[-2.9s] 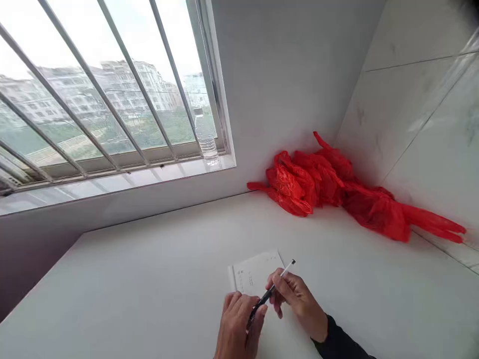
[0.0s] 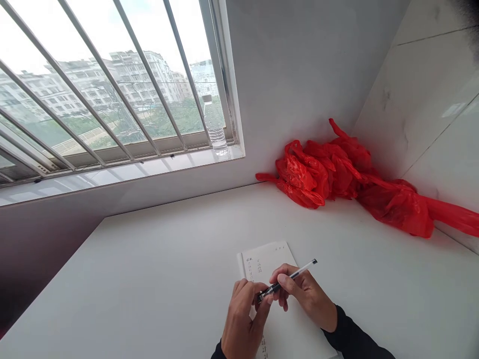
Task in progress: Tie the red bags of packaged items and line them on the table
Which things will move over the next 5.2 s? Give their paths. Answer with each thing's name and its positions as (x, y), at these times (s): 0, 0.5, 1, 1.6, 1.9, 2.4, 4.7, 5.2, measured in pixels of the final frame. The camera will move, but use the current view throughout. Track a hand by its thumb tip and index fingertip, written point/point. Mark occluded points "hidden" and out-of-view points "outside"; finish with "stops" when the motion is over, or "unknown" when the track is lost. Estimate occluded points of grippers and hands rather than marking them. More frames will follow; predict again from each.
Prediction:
black and clear pen: (290, 278) (308, 263) (304, 259) (313, 257) (310, 253) (285, 238) hidden hidden
pen cap: (260, 296) (222, 271) (223, 273) (225, 275) (223, 273) (250, 285) hidden hidden
left hand: (269, 295)/(272, 300) (223, 272)/(225, 269) (246, 286)/(249, 270) (224, 276)/(224, 267) (223, 272)/(226, 270) (252, 288)/(252, 283) unknown
right hand: (279, 274)/(273, 287) (287, 260)/(284, 262) (282, 261)/(284, 268) (304, 258)/(327, 274) (301, 231)/(313, 236) (296, 230)/(294, 234) unknown

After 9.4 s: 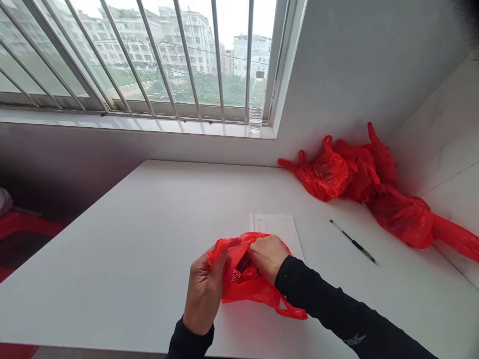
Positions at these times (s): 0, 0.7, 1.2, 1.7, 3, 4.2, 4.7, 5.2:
white notebook: (278, 241) (278, 241) (278, 241) (278, 241) (278, 241) (278, 241) (286, 253) (304, 244)
red plastic bag of packets: (245, 272) (247, 274) (242, 273) (239, 272) (261, 281) (275, 312) (201, 303) (214, 311)
left hand: (234, 250)/(237, 259) (228, 249)/(231, 267) (217, 252)/(225, 247) (211, 252)/(219, 247) (207, 270)/(212, 265) unknown
right hand: (263, 252)/(260, 261) (276, 259)/(266, 261) (254, 254)/(254, 261) (241, 256)/(241, 264) (318, 275)/(311, 252) (336, 266)/(311, 245) (297, 283)/(289, 262) outside

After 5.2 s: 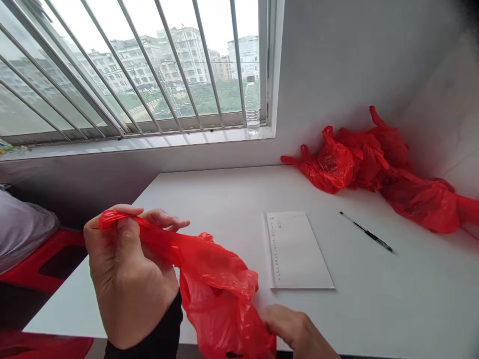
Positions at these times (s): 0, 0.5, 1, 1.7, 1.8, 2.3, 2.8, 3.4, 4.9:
red plastic bag of packets: (221, 299) (241, 283) (246, 295) (247, 294) (253, 292) (247, 296) (247, 292) (242, 292) (240, 284)
left hand: (140, 221)/(137, 215) (201, 239)/(212, 226) (241, 238)/(232, 279) (251, 254)/(253, 257) (273, 290)/(269, 262) (256, 256)/(249, 285) (269, 297)/(266, 290) (240, 247)/(242, 264) (232, 238)/(245, 240)
right hand: (246, 352)/(254, 358) (273, 242)/(271, 242) (250, 241)/(240, 245) (254, 233)/(250, 242) (255, 234)/(252, 241) (256, 245)/(246, 238) (242, 252)/(236, 252) (248, 258)/(246, 250) (247, 256)/(246, 260)

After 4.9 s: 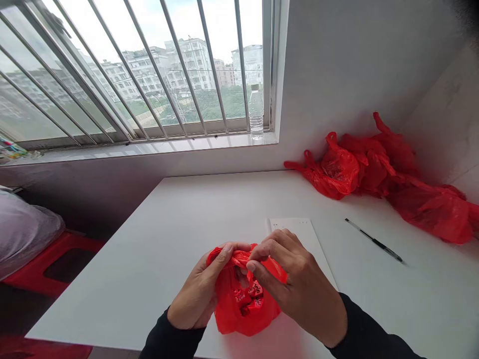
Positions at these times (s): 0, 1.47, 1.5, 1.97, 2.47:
left hand: (238, 245)/(251, 247) (246, 312)/(245, 273) (249, 311)/(250, 273) (235, 301)/(240, 272) (210, 306)/(217, 276)
right hand: (254, 265)/(252, 268) (272, 270)/(268, 272) (267, 278)/(263, 278) (271, 282)/(266, 284) (287, 249)/(284, 263)

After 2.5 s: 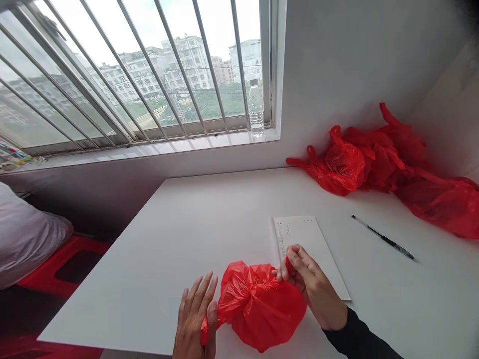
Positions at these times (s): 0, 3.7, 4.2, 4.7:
red plastic bag of packets: (258, 304) (223, 163) stops
red plastic bag of packets: (344, 166) (311, 206) (313, 242) (312, 242)
right hand: (292, 249)/(290, 263) (340, 218)/(332, 219) (339, 257)/(325, 248) (325, 266)/(316, 254)

